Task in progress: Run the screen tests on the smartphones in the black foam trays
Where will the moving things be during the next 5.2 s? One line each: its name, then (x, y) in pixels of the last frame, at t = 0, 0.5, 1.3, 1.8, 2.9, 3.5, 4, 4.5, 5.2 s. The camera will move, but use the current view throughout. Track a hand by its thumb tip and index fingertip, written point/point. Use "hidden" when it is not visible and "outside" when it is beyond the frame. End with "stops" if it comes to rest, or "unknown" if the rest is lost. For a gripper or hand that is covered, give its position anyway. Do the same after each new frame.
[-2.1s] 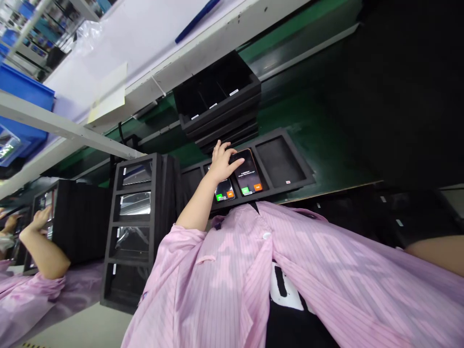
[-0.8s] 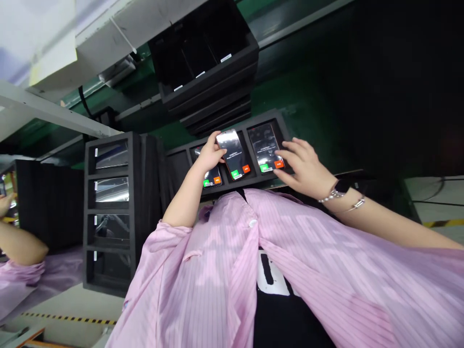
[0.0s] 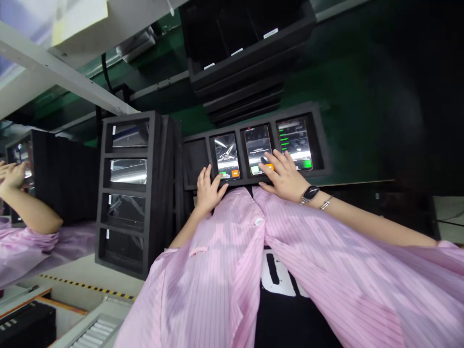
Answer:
left hand: (226, 183)/(222, 174) (231, 184)/(222, 168) (234, 168)/(220, 154) (232, 166)/(220, 151) (228, 119)/(231, 119) (228, 174)/(220, 162) (235, 172)/(224, 160) (206, 178)/(189, 167) (230, 179)/(224, 165)
right hand: (259, 180)/(253, 165) (272, 180)/(272, 163) (254, 171)/(255, 151) (264, 167)/(268, 147) (246, 112)/(245, 117) (297, 160)/(293, 150) (268, 168)/(265, 152) (313, 156)/(326, 144) (285, 160)/(285, 142)

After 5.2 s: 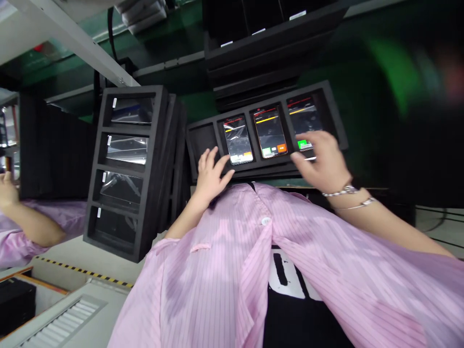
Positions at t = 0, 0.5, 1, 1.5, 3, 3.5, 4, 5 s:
black foam tray with three phones: (255, 134) (255, 134) (255, 134) (255, 134) (253, 139) (272, 117) (280, 128) (335, 133)
red-edged smartphone: (270, 131) (270, 131) (270, 131) (270, 131) (268, 135) (296, 109) (318, 129) (373, 138)
red-edged smartphone: (307, 126) (307, 126) (307, 126) (307, 126) (307, 128) (395, 74) (371, 125) (459, 168)
left hand: (232, 170)/(227, 156) (235, 172)/(228, 165) (236, 174)/(226, 163) (236, 167)/(227, 152) (217, 178)/(212, 174) (223, 178)/(216, 175) (241, 180)/(237, 174) (247, 138)/(246, 137)
right hand: (292, 156)/(295, 137) (290, 161)/(294, 143) (273, 173)/(272, 154) (272, 168)/(276, 148) (331, 140)/(331, 140) (456, 122)/outside (368, 157)/(359, 147) (425, 220)/(440, 193)

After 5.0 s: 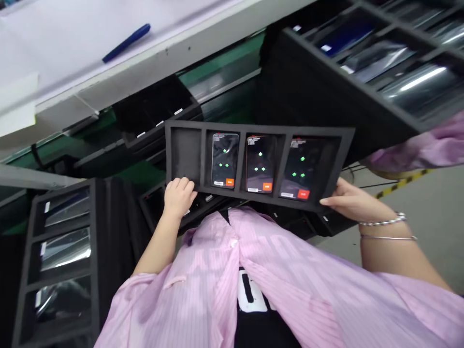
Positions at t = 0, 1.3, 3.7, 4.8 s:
black foam tray with three phones: (246, 163) (256, 153) stops
black foam tray with four phones: (203, 207) (197, 189) (203, 195) (198, 196)
red-edged smartphone: (300, 168) (272, 177) stops
left hand: (194, 189)/(193, 188) (204, 218)/(197, 202) (169, 232)/(160, 226) (175, 206)/(164, 193)
right hand: (319, 200)/(315, 179) (270, 192)/(273, 192) unknown

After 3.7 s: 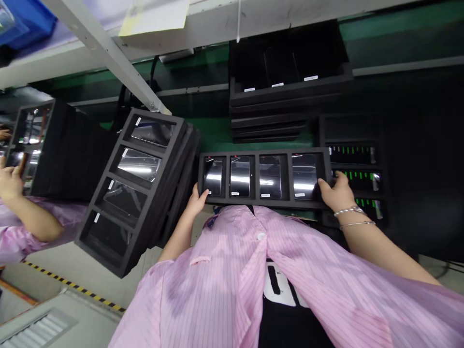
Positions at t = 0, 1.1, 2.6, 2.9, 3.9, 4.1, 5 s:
left hand: (206, 189)/(199, 179) (223, 170)/(219, 153) (231, 195)/(230, 185) (234, 194)/(233, 184) (235, 190)/(230, 176) (236, 188)/(231, 174) (239, 171)/(226, 150)

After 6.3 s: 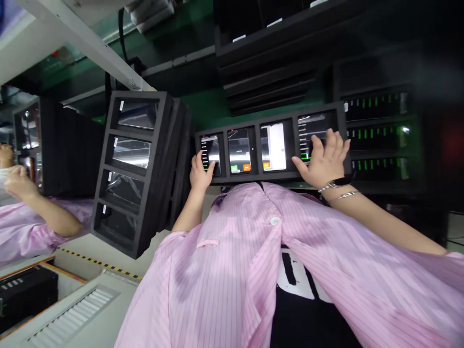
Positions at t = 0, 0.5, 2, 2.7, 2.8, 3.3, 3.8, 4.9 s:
blue pen: hidden outside (337, 195) (336, 163) (329, 166) (301, 167) (315, 166) (360, 162)
blue pen cap: hidden outside (274, 187) (236, 171) (238, 172) (249, 169) (215, 174) (246, 169)
left hand: (213, 162)/(201, 152) (208, 164)/(196, 154) (278, 192)/(265, 190) (241, 176)/(240, 165) (241, 177)/(240, 162) (253, 175)/(252, 161) (223, 177)/(216, 165) (251, 176)/(249, 160)
right hand: (293, 161)/(311, 137) (286, 139)/(300, 110) (290, 190)/(292, 194) (325, 162)/(321, 157) (313, 165)/(311, 159) (289, 170)/(287, 161) (302, 169)/(302, 158) (336, 156)/(346, 156)

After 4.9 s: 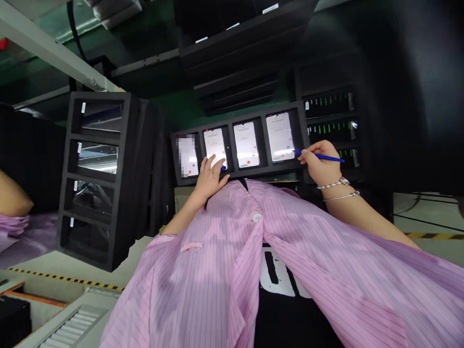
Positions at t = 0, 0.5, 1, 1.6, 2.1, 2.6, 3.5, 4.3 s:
blue pen: (320, 157) (315, 157) (295, 161) (273, 166) (238, 170) (223, 175) (220, 173) (261, 160)
blue pen cap: (223, 169) (196, 171) (180, 170) (182, 171) (182, 172) (182, 173) (188, 182) (227, 172)
left hand: (229, 175)/(226, 161) (206, 174)/(197, 161) (192, 170)/(180, 165) (194, 171)/(183, 166) (195, 174)/(183, 166) (191, 175)/(182, 166) (190, 183)/(193, 177) (230, 177)/(227, 172)

